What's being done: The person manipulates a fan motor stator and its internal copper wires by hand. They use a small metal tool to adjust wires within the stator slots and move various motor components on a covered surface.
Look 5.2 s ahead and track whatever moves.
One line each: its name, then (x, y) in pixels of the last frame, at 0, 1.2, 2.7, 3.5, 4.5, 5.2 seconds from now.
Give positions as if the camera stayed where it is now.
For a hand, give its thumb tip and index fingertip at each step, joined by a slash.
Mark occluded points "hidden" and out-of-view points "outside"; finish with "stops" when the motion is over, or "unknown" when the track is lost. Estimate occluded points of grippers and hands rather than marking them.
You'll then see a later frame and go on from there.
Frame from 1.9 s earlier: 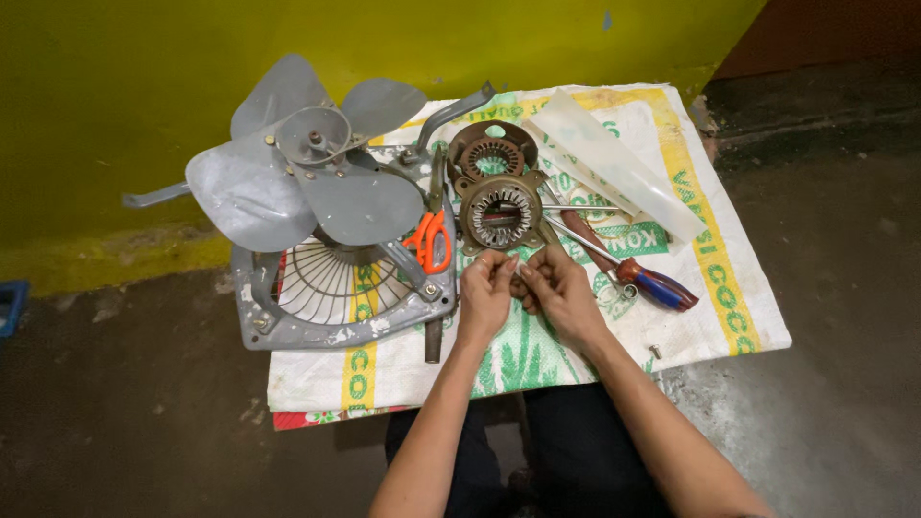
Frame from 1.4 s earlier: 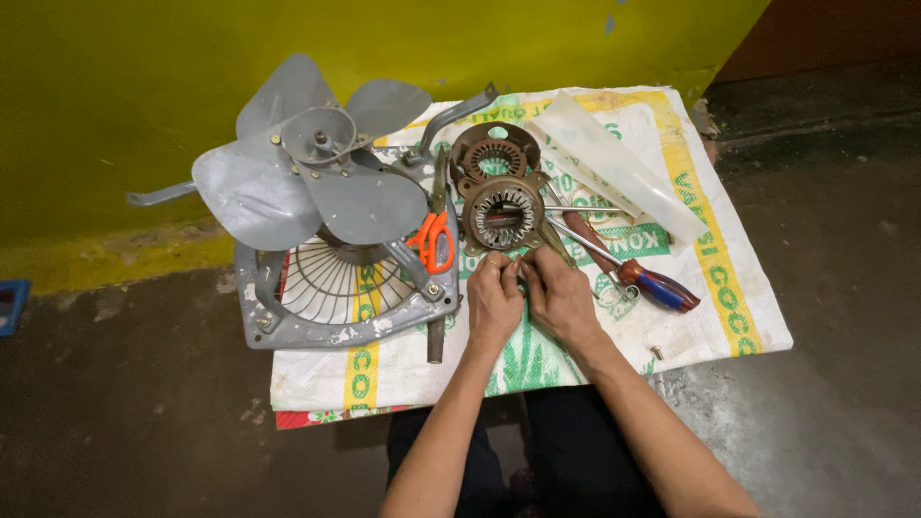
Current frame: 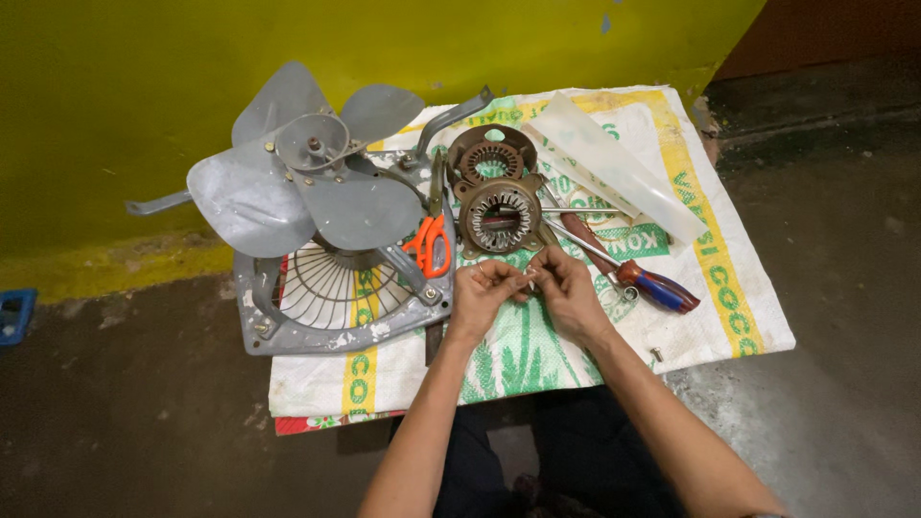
round metal stator with white slot insulation: (501, 219) (501, 219) (501, 219) (501, 219) (506, 239) (506, 242)
left hand: (524, 278)/(524, 274) (521, 269)/(521, 265) (519, 271)/(518, 267) (525, 164)/(500, 159) (531, 194)/(510, 208) (547, 199)/(518, 218)

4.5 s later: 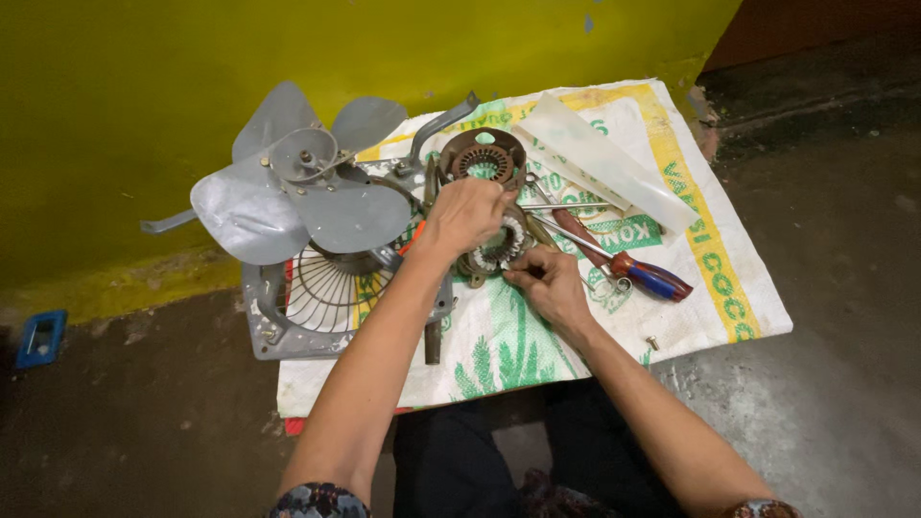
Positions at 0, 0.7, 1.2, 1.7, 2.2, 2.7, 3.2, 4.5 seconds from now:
left hand: (512, 193)/(494, 208) (528, 197)/(503, 217) (527, 192)/(507, 207) (524, 192)/(506, 209) (526, 191)/(506, 209) (525, 193)/(506, 203) (527, 193)/(508, 201) (545, 211)/(504, 211)
right hand: (508, 275)/(514, 273) (507, 276)/(515, 271) (506, 266)/(511, 266) (501, 263)/(509, 266) (503, 266)/(504, 265) (495, 268)/(505, 267) (498, 270)/(507, 256) (508, 264)/(522, 253)

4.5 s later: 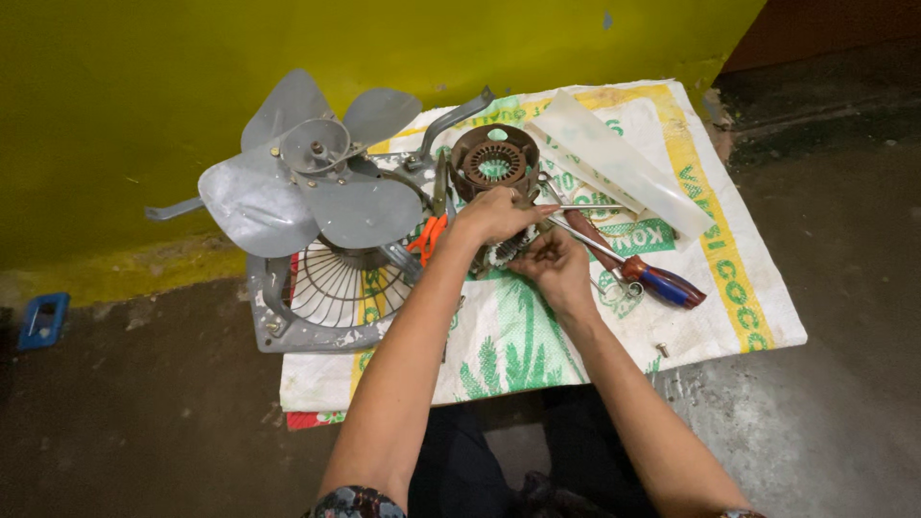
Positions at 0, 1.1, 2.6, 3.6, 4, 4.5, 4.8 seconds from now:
round metal stator with white slot insulation: (511, 242) (516, 253) (510, 220) stops
left hand: (557, 210)/(514, 208) (509, 206)/(513, 182) (486, 204)/(484, 196) (487, 213)/(485, 195) stops
right hand: (517, 263)/(532, 251) (508, 296)/(522, 268) (537, 192)/(531, 178) (517, 241)/(549, 185) (514, 252)/(531, 202) (516, 250)/(531, 213) (513, 259)/(534, 209)

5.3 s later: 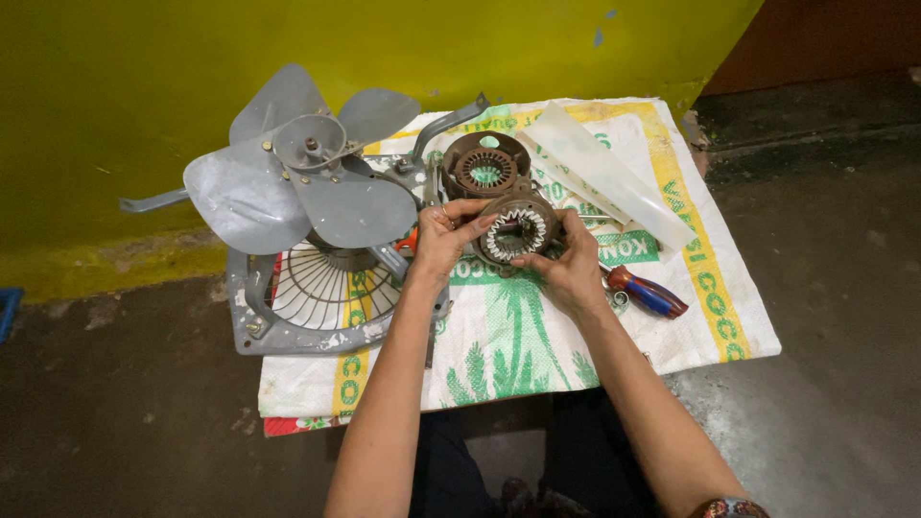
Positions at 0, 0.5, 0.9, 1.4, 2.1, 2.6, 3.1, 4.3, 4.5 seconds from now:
left hand: (492, 222)/(492, 203) (489, 222)/(489, 204) (490, 220)/(490, 203) (491, 222)/(491, 206) (500, 247)/(494, 203) (496, 245)/(497, 203) (499, 233)/(498, 204) (505, 227)/(500, 204) (505, 224)/(500, 208)
right hand: (513, 262)/(539, 225) (519, 257)/(535, 222) (525, 248)/(538, 221) (519, 254)/(537, 223) (507, 259)/(541, 224) (508, 260)/(546, 230) (518, 248)/(543, 225) (538, 238)/(541, 219) (542, 228)/(541, 220)

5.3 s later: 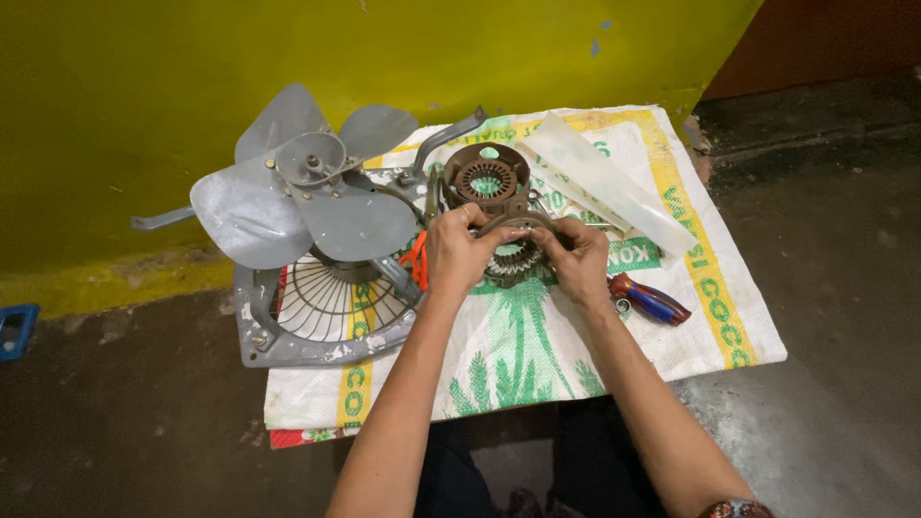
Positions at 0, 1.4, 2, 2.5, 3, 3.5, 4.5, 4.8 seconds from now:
round metal stator with white slot insulation: (514, 248) (504, 246) (496, 244) (499, 238) (508, 249) (506, 265) (500, 239) (500, 243)
left hand: (520, 232)/(492, 233) (494, 210)/(487, 208) (487, 207)/(482, 211) (487, 204)/(483, 208) (501, 201)/(498, 217) (519, 235)/(511, 227) (471, 201)/(473, 197) (470, 204)/(472, 197)
right hand: (535, 233)/(538, 234) (534, 214)/(531, 198) (449, 296)/(498, 217) (450, 303)/(487, 224) (555, 250)/(550, 238) (509, 336)/(515, 309) (544, 212)/(538, 213) (542, 221)/(537, 223)

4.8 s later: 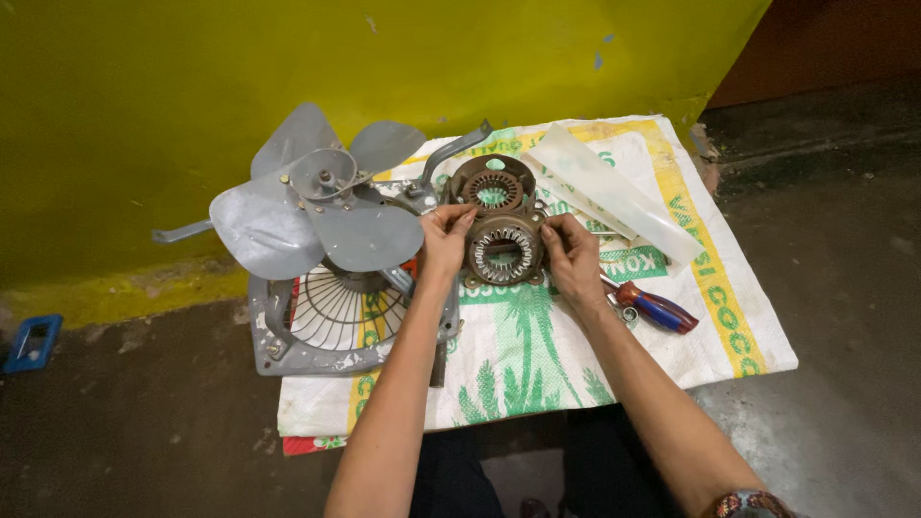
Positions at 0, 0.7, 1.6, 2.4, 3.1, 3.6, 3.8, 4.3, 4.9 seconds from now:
round metal stator with white slot insulation: (502, 252) (506, 258) (505, 256) (507, 272) (503, 261) stops
left hand: (472, 213)/(474, 206) (480, 229)/(476, 224) (477, 220)/(471, 222) (492, 250)/(495, 236) (488, 241)/(498, 231) (487, 247)/(490, 229) (489, 247)/(496, 233) (483, 251)/(494, 242) (486, 252)/(493, 243)
right hand: (544, 229)/(539, 232) (531, 237)/(524, 230) (528, 230)/(524, 225) (532, 260)/(525, 246) (527, 270)/(534, 261) stops

